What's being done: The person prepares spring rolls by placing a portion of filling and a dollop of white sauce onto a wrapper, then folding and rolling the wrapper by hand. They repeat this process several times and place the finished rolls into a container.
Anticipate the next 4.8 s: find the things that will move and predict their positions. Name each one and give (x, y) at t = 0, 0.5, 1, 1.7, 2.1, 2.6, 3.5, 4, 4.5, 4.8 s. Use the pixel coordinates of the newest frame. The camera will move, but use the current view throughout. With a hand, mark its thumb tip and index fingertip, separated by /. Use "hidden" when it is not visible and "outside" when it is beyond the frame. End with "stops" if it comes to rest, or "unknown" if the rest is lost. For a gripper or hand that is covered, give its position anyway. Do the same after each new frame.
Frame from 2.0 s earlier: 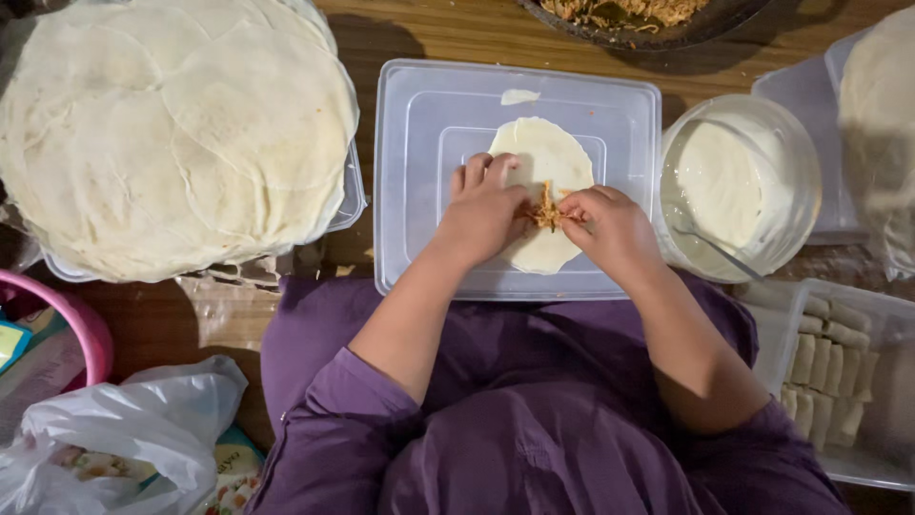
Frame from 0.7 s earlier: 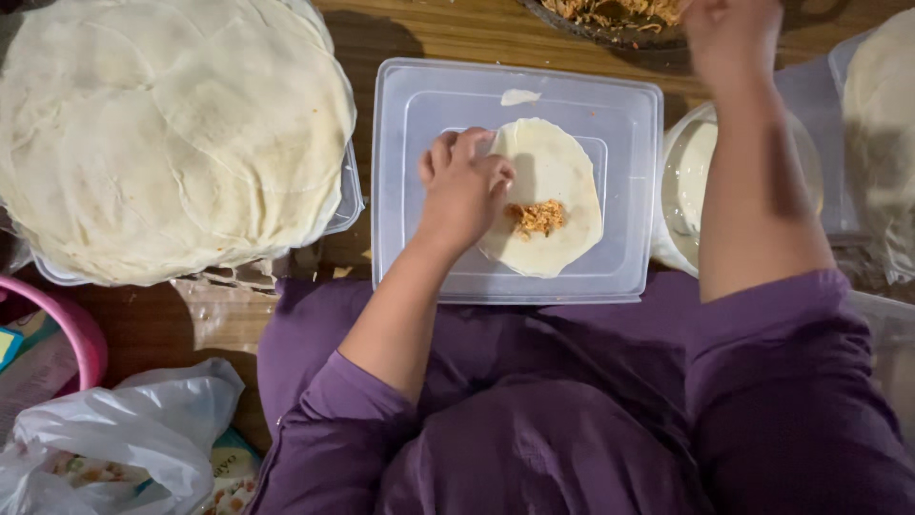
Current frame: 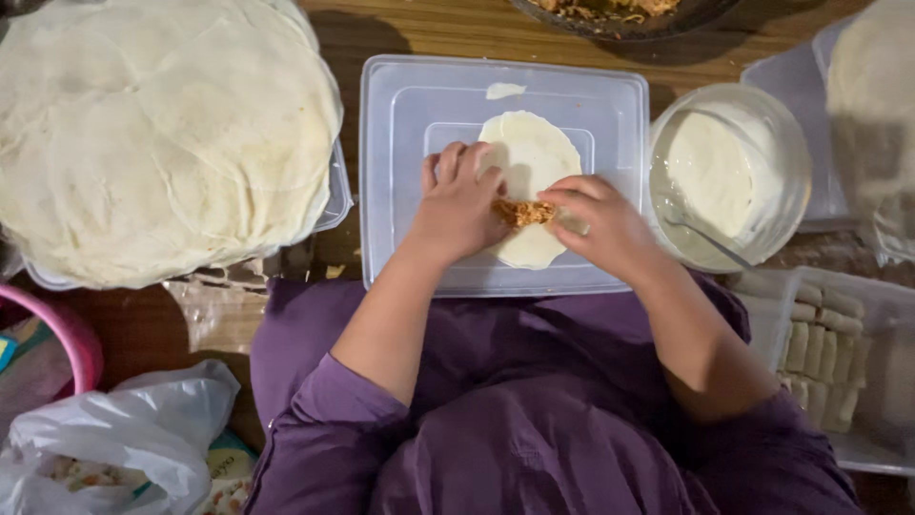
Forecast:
thin pale spring roll wrapper: (529, 189) (529, 189) (529, 189) (529, 189) (524, 191) (524, 182) (524, 171) (520, 170) (537, 169) (530, 170)
metal spoon: (701, 233) (711, 220) (716, 238) (578, 221) (721, 213) (693, 223) stops
left hand: (509, 226)/(497, 193) (522, 225)/(502, 195) (521, 204)/(518, 187) (480, 208)/(473, 190) (489, 292)/(495, 268) (506, 241)/(501, 230) (493, 215)/(485, 208) (460, 232)/(459, 224) (515, 231)/(519, 216) (532, 243)/(532, 200)
right hand: (553, 229)/(543, 201) (713, 229)/(712, 236) (714, 246)/(705, 254) (607, 250)/(595, 239) (740, 241)/(732, 229) (545, 262)/(548, 246) (507, 233)/(508, 204) (499, 232)/(493, 213) (588, 222)/(589, 212) (552, 216)/(551, 213)

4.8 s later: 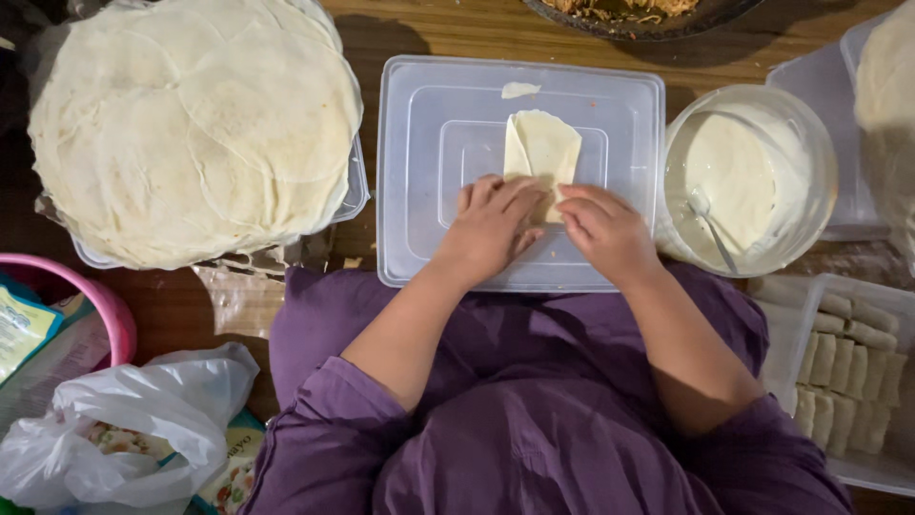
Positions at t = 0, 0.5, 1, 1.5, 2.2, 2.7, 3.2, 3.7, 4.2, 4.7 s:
thin pale spring roll wrapper: (542, 167) (540, 167) (538, 163) (542, 170) (539, 151) (539, 144) (547, 126) (548, 113) (588, 243) (682, 319)
left hand: (540, 237)/(541, 195) (525, 225)/(523, 203) (552, 243)/(556, 203) (526, 230)/(526, 196) (513, 174)/(511, 160) (521, 164)/(522, 138) (520, 105)/(516, 91) (523, 122)/(532, 83) (523, 225)/(621, 217) (730, 449)/(748, 364)
right hand: (561, 211)/(559, 208) (545, 219)/(547, 201) (566, 152)/(577, 150) (559, 180)/(563, 170) (564, 175)/(562, 159) (552, 153)/(549, 134) (572, 111)/(570, 107) (564, 111)/(567, 83) (613, 406)/(654, 264) (757, 387)/(746, 336)

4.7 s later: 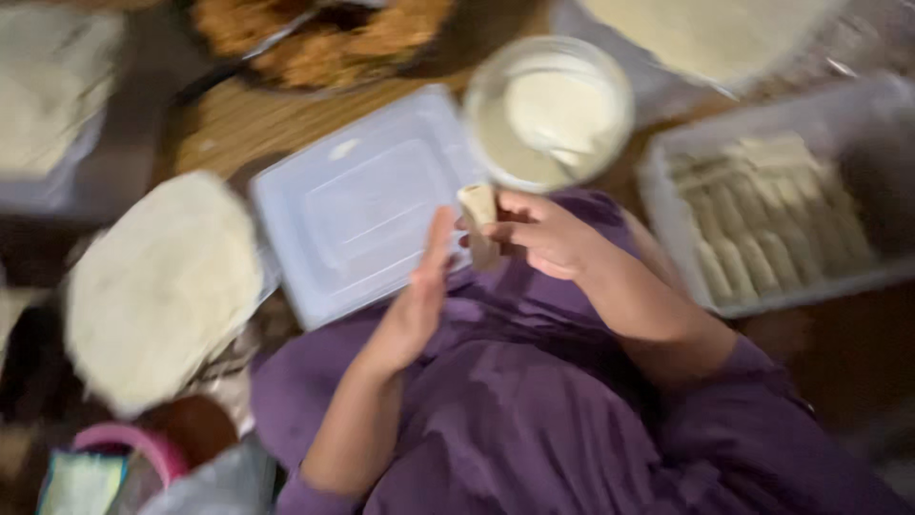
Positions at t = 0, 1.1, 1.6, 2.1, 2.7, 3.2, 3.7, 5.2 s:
thin pale spring roll wrapper: hidden hidden hidden hidden (221, 284) (215, 272) (192, 217) (346, 162)
left hand: (414, 270)/(450, 221) (419, 247)/(419, 238) (330, 170)/(329, 167) (345, 203)/(342, 204) (367, 194)/(365, 194) (345, 199)/(343, 197) (262, 209)/(255, 204) (328, 201)/(333, 207)
right hand: (480, 233)/(465, 207) (835, 203)/(820, 171) (594, 102)/(587, 100) (216, 296)/(203, 273) (220, 287)/(217, 283) (203, 264)/(204, 261) (146, 181)/(161, 190) (386, 162)/(394, 161)

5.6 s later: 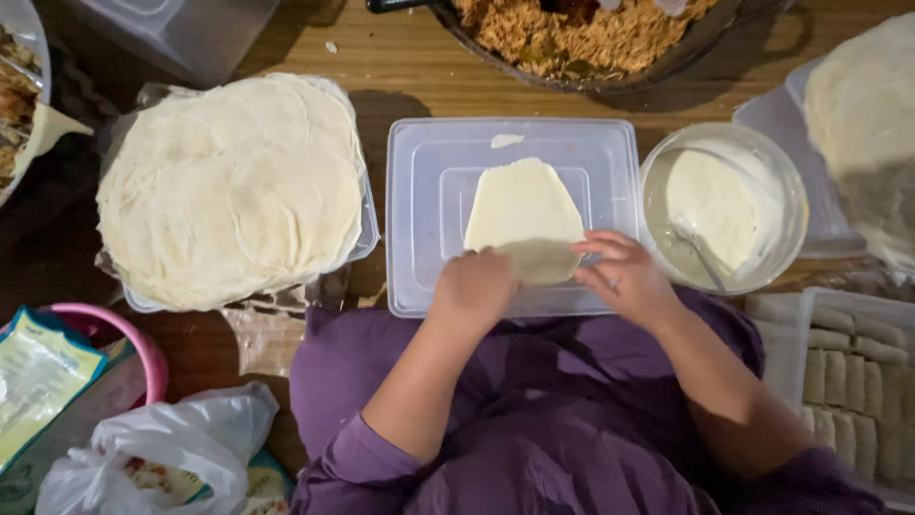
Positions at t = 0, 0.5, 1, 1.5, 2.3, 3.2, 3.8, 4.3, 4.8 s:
portion of orange shredded filling: hidden hidden (618, 27) (514, 238) (528, 236) (526, 238) (533, 234) (525, 233) (516, 228)
left hand: (515, 277)/(498, 272) (460, 176)/(451, 164) (458, 174)/(452, 164) (477, 208)/(475, 197) (511, 238)/(513, 230) (515, 247)/(507, 235) (521, 248)/(510, 229) (500, 241)/(498, 230) (486, 211)/(489, 198)
right hand: (579, 267)/(591, 273) (610, 41)/(609, 16) (613, 27)/(626, 29) (523, 242)/(519, 223) (536, 254)/(542, 248) (537, 240)/(534, 227) (554, 233)/(553, 228) (616, 140)/(605, 129) (653, 55)/(671, 49)

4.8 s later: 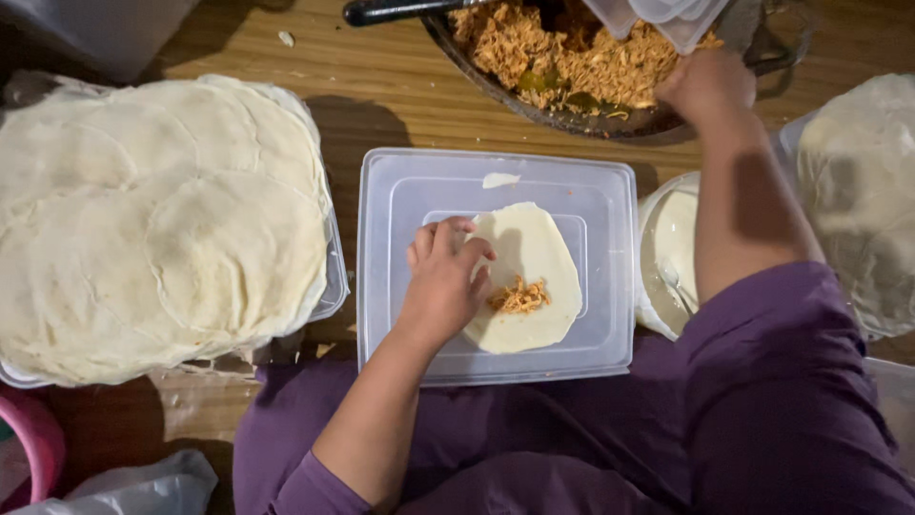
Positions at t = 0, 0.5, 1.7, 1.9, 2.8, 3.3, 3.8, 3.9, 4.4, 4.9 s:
metal spoon: (678, 292) (678, 292) (681, 308) (745, 283) (676, 333) (584, 314) (701, 317) (700, 316) stops
left hand: (483, 273)/(488, 259) (478, 271)/(484, 254) (537, 303)/(519, 279) (522, 287)/(507, 269) (487, 283)/(478, 270) (479, 322)/(466, 315) (489, 357)/(484, 350) (486, 356)/(483, 352) (493, 347)/(486, 330) (482, 312)/(482, 292)
right hand: (664, 93)/(681, 87) (657, 76)/(660, 73) (691, 299)/(693, 302) (741, 294)/(741, 302) (700, 362)/(695, 353) (608, 349)/(605, 344) (719, 334)/(722, 320) (659, 335)/(662, 317) (567, 310)/(570, 309) (508, 326)/(505, 302)

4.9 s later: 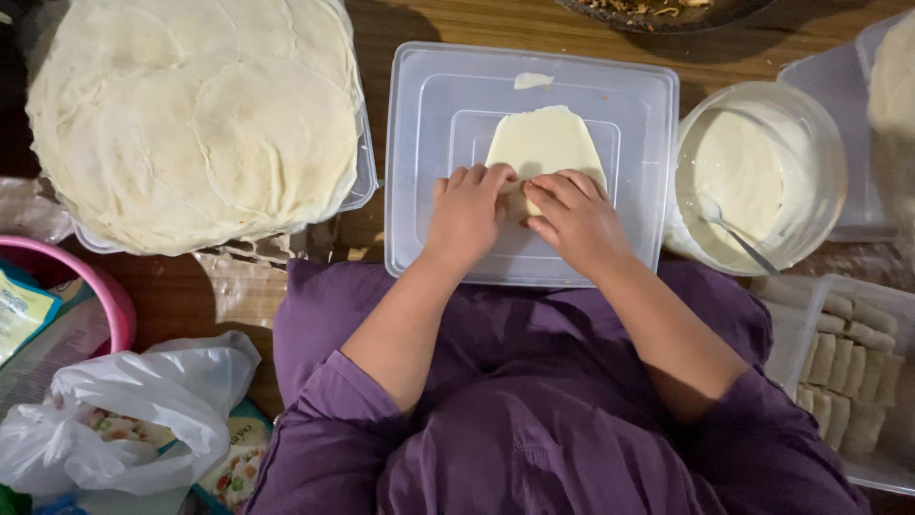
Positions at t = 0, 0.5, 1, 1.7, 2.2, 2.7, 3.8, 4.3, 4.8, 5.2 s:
thin pale spring roll wrapper: (545, 162) (541, 163) (557, 165) (546, 164) (544, 161) (544, 163) (546, 132) (550, 146) (552, 119) (580, 209)
left hand: (505, 205)/(506, 185) (478, 218)/(476, 211) (535, 233)/(538, 211) (533, 228)/(536, 198) (549, 238)/(564, 201) (533, 221)/(534, 197) (529, 153)/(530, 125) (529, 152)/(526, 124) (528, 131)/(531, 95) (555, 172)/(628, 185)
right hand: (530, 219)/(528, 192) (520, 227)/(512, 208) (603, 212)/(604, 206) (552, 215)/(559, 189) (579, 149)/(587, 145) (555, 224)/(560, 191) (561, 144)/(559, 125) (573, 150)/(572, 131) (573, 123)/(574, 90) (636, 196)/(645, 147)

